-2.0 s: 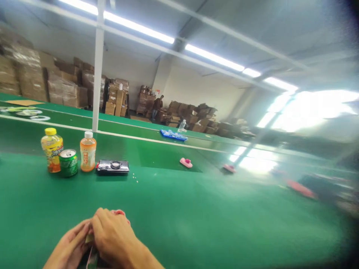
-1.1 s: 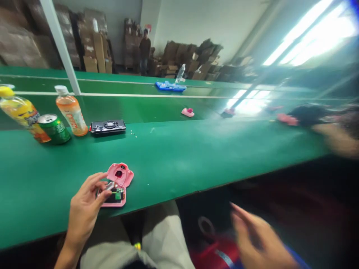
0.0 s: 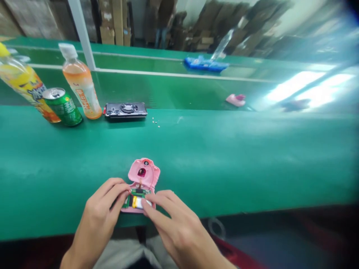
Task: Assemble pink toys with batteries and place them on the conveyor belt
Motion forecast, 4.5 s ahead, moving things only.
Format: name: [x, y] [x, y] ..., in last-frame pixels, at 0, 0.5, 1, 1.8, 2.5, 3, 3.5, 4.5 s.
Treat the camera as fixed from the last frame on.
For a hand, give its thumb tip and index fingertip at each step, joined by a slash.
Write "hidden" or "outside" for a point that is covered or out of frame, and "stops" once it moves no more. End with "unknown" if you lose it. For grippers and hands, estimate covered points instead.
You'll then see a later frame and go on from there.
pink toy camera shell: [140, 188] [142, 186] [140, 189] [139, 189] [110, 174] [102, 153] [117, 154] [128, 158]
small silver battery: [140, 203] [139, 196] [140, 200] [140, 202] [106, 182] hidden hidden hidden
left hand: [126, 193]/[132, 192] [127, 193]/[132, 191] [127, 211]/[133, 192] [127, 211]/[138, 199] [75, 183]/[86, 160] [77, 150]/[95, 131] [100, 148]/[101, 132] [114, 158]/[113, 138]
right hand: [151, 209]/[139, 205] [153, 203]/[140, 199] [139, 210]/[131, 195] [156, 154]/[150, 166] [121, 153]/[115, 156] [110, 135]/[118, 145] [132, 156]/[117, 159] [141, 161]/[140, 151]

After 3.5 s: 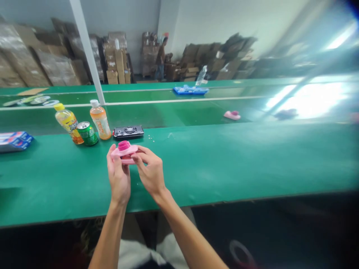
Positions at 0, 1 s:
pink toy camera shell: [125, 153] [131, 158]
left hand: [116, 151]/[115, 144] [124, 156]/[121, 148]
right hand: [132, 152]/[125, 157] [138, 159]/[138, 155]

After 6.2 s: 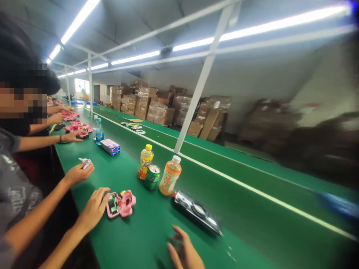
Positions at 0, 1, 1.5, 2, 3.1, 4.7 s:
pink toy camera shell: [121, 204] outside outside outside outside outside
small silver battery: [116, 198] [156, 236] [155, 257] outside outside outside
left hand: [111, 194]/[115, 195] [160, 242]/[158, 239] unknown
right hand: [161, 229]/[161, 216] outside [157, 260]/[157, 267] outside outside unknown

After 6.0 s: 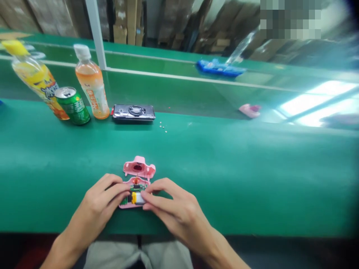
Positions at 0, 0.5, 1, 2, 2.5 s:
pink toy camera shell: [137, 184] [137, 183] [138, 183] [135, 191] [122, 182]
small silver battery: [139, 198] [134, 192] [137, 193] [133, 200] hidden
left hand: [124, 193]/[132, 188] [121, 192]/[129, 187] [127, 203]/[134, 188] [125, 209]/[135, 190] [98, 187]/[102, 154]
right hand: [148, 201]/[139, 197] [142, 197]/[136, 196] [138, 206]/[133, 191] [121, 180]/[137, 170] [119, 185]/[95, 181]

